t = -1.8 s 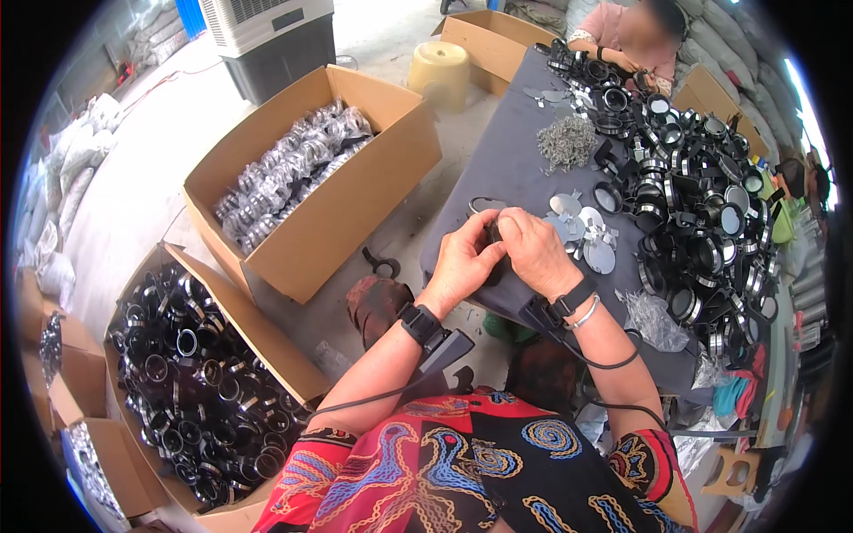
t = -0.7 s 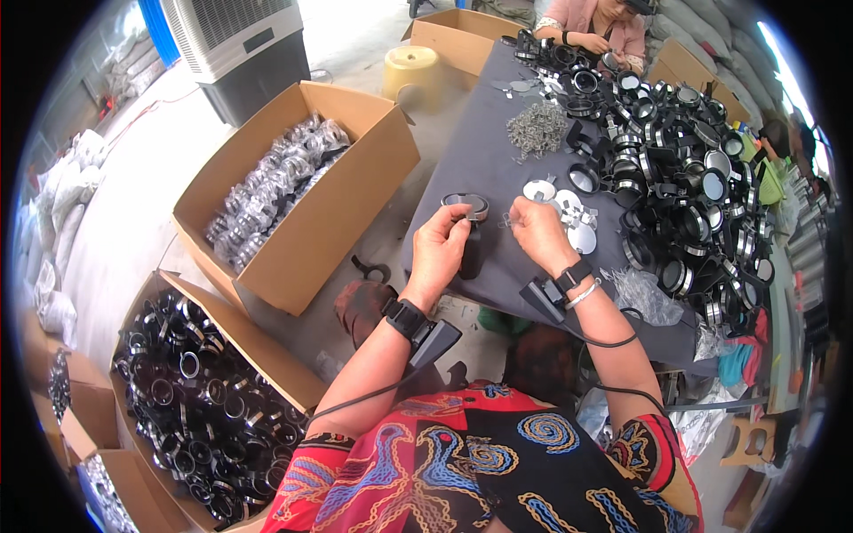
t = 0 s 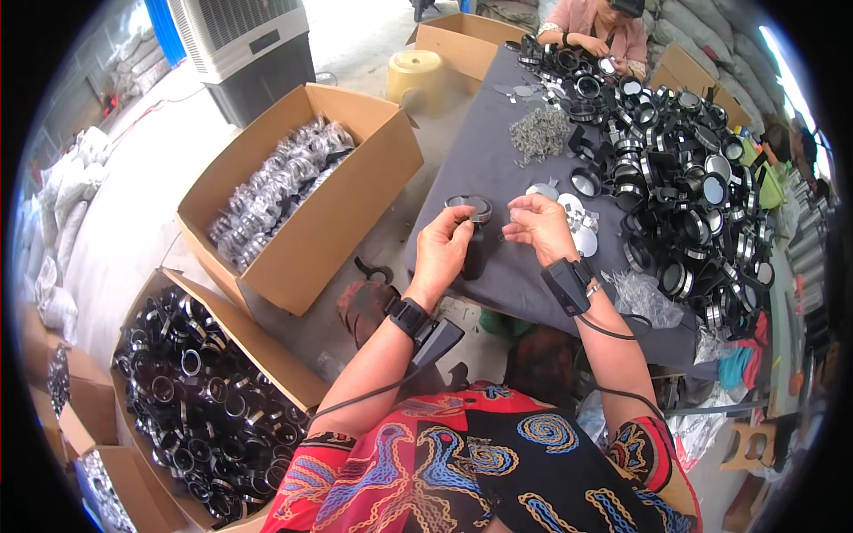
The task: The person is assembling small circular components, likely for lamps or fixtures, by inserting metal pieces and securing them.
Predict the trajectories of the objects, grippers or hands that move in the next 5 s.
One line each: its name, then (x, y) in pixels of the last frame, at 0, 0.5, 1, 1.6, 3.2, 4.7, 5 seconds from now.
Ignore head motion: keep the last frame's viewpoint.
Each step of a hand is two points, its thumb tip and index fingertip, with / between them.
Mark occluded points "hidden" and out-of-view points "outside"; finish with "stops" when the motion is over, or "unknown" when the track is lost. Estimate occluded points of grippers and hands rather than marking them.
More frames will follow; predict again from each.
small wire spring: (508, 229) (484, 222) (478, 219) hidden hidden hidden hidden
thin metal hinge pin: hidden hidden hidden hidden (501, 244) (476, 222) (475, 220)
right hand: (513, 210)/(509, 206) (494, 221)/(494, 220) (488, 223)/(492, 219) (582, 256)/(586, 254) (508, 247)/(505, 245) (485, 223)/(483, 225) (482, 220)/(481, 224)

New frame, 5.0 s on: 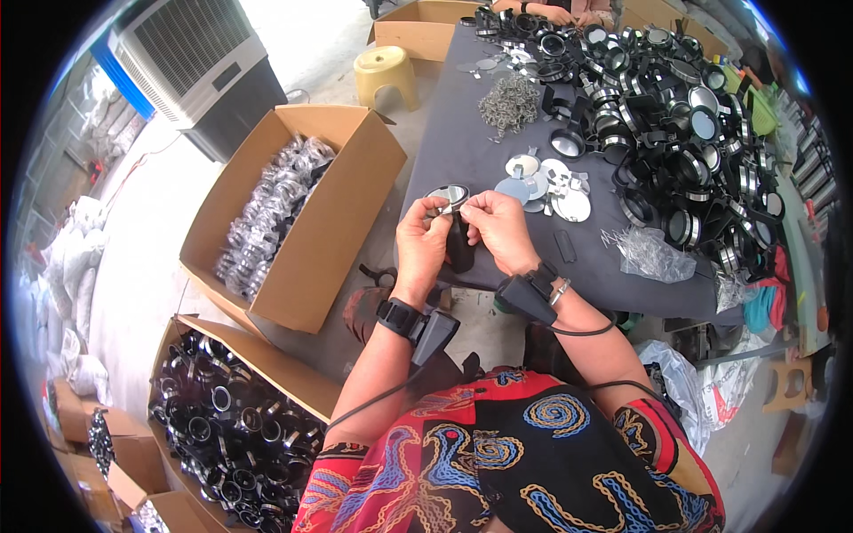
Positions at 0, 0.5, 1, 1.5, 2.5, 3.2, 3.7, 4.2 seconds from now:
black handle with steel-banded ring: (454, 220) (454, 219) (448, 218) (450, 222) (436, 229) (628, 167) (715, 159) hidden
round metal lid with tab: (448, 196) (449, 197) (450, 200) (458, 208) hidden (637, 153) hidden hidden
small flat black tool: (564, 247) (554, 241) (544, 235) (533, 228) (446, 208) hidden hidden hidden
left hand: (447, 213)/(448, 205) (445, 215)/(447, 205) (438, 223)/(428, 213) (441, 219)/(437, 223) (445, 230)/(431, 229) (494, 237)/(494, 214) (285, 277)/(287, 269) (279, 417)/(271, 416)
right hand: (463, 207)/(463, 211) (457, 208)/(459, 215) (551, 238)/(565, 228) (528, 247)/(526, 234) (447, 227)/(450, 219) (642, 178)/(639, 167) (703, 167)/(710, 160) (693, 163)/(704, 155)

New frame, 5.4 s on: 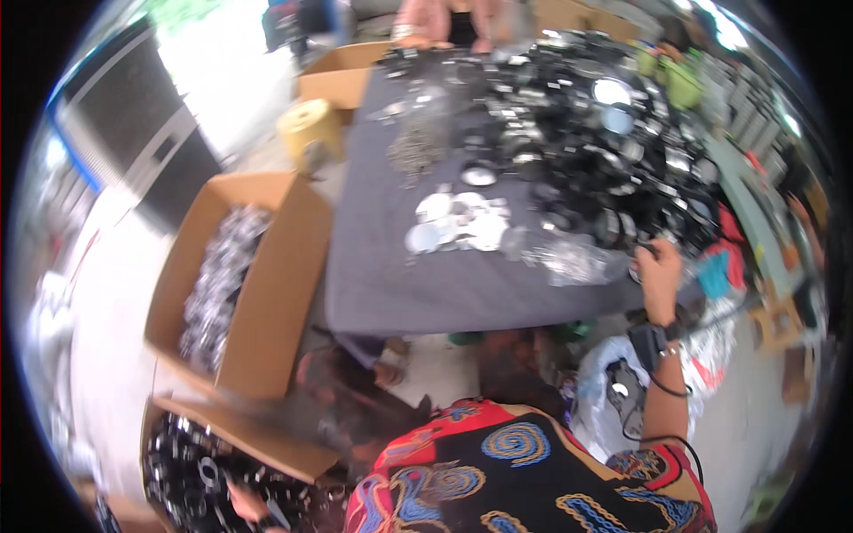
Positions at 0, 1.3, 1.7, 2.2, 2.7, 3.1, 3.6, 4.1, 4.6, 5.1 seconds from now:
black handle with steel-banded ring: (213, 476) (382, 275) (377, 267) (386, 269) stops
round metal lid with tab: hidden hidden hidden hidden hidden hidden hidden (420, 247) (383, 243) (374, 252)
left hand: (234, 479)/(231, 478) (384, 298)/(366, 261) (385, 283)/(369, 255) (397, 284)/(382, 256) (395, 286)/(378, 257) (397, 285)/(383, 257) (398, 284)/(383, 257) (397, 285)/(381, 258) (395, 284)/(358, 247) (397, 283)/(380, 253)
right hand: (640, 250)/(641, 250) (405, 316)/(423, 310) (419, 265)/(415, 255) (430, 261)/(430, 258) (444, 255)/(447, 251) (429, 219)/(431, 212) (429, 224)/(427, 211) (441, 254)/(436, 251) (405, 243)/(406, 238) (400, 265)/(395, 260)

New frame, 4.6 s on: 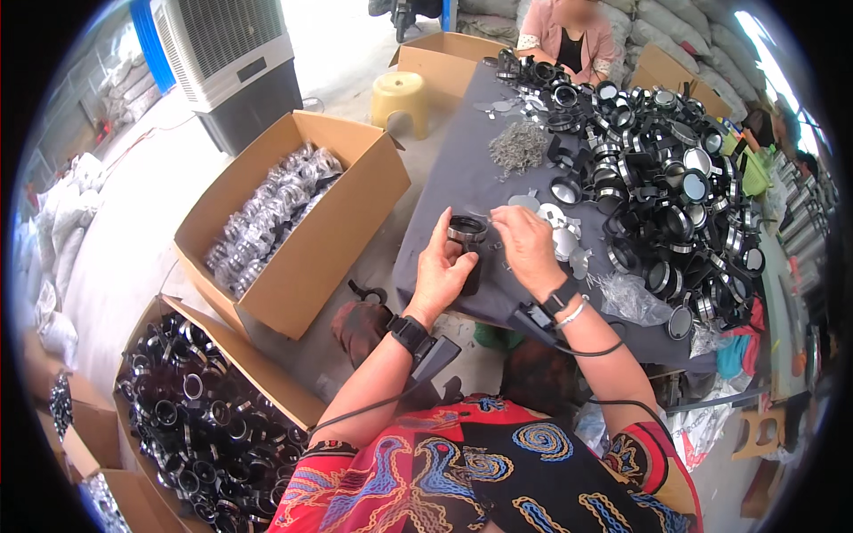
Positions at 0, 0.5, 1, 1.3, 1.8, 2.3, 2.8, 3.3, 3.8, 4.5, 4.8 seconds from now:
round metal lid with tab: (478, 216) (463, 222) (461, 228) (468, 226) stops
small wire spring: hidden hidden hidden (510, 265) (503, 257) (496, 248) (478, 240) (475, 241) (474, 241) hidden hidden
left hand: (472, 258)/(448, 213) (473, 258)/(466, 226) (470, 260)/(469, 239) (467, 241)/(470, 232) (465, 239)/(469, 230) (466, 239)/(469, 230) (468, 241)/(471, 233) (473, 247)/(474, 235) (461, 245)/(463, 237) (464, 246)/(466, 238) (468, 249)/(470, 241)
right hand: (498, 224)/(502, 219) (483, 242)/(483, 235) (478, 252)/(480, 246) (513, 215)/(508, 218) (510, 265)/(508, 254) (501, 241)/(506, 240) (488, 243)/(488, 241) (484, 245)/(487, 241) (483, 252)/(488, 250) (594, 285)/(594, 285) (594, 289)/(592, 286)

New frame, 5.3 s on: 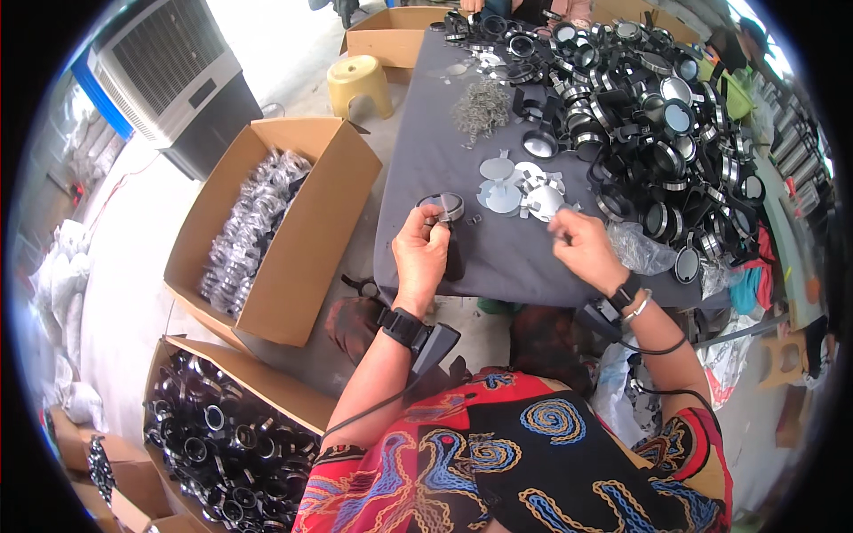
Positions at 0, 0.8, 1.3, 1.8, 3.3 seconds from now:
black handle with steel-banded ring: (449, 223) (450, 229) (457, 228) (429, 224) (425, 236)
thin metal hinge pin: (552, 232) (451, 223) (455, 218) hidden hidden
left hand: (440, 226)/(441, 215) (438, 226)/(441, 217) (441, 224)/(443, 215) (420, 217)/(423, 206) (431, 225)/(429, 228)
right hand: (558, 240)/(553, 229) (459, 225)/(460, 225) (460, 220)/(459, 224) (427, 219)/(440, 219) (447, 233)/(449, 220)

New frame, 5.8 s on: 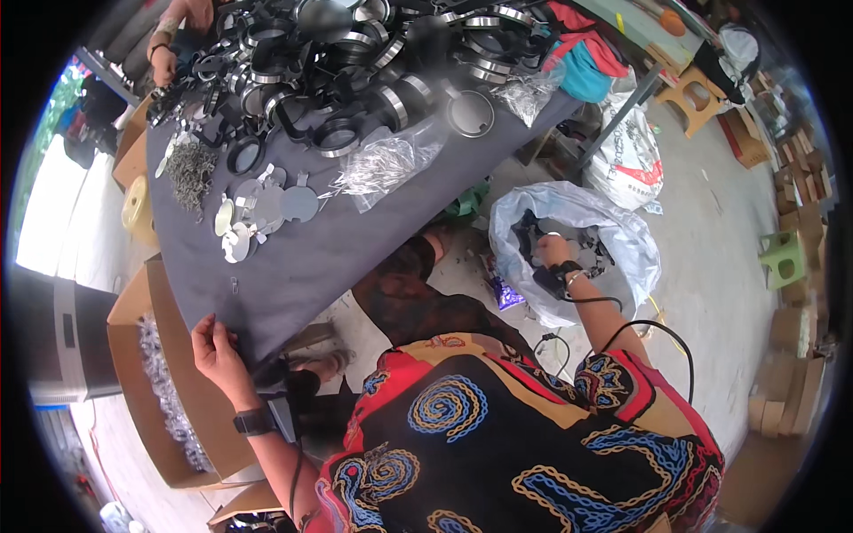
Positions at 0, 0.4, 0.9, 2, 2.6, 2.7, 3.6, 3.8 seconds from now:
black handle with steel-banded ring: hidden hidden hidden hidden hidden (321, 529) (237, 436) (203, 358)
black handled ring with metal lid: (544, 239) (529, 232) (535, 208) hidden hidden hidden hidden hidden
left hand: (218, 323)/(215, 316) (224, 322)/(223, 316) (226, 321)/(224, 317) (207, 419)/(202, 416) (329, 528)/outside (321, 522)/(319, 524) (223, 430)/(219, 418) (184, 395)/(179, 366)
right hand: (537, 247)/(534, 244) (522, 250)/(520, 243) (540, 211)/(545, 215) (306, 235)/(301, 232) (292, 249)/(291, 245) (302, 247)/(300, 244) (265, 419)/(260, 404) (253, 378)/(267, 369)

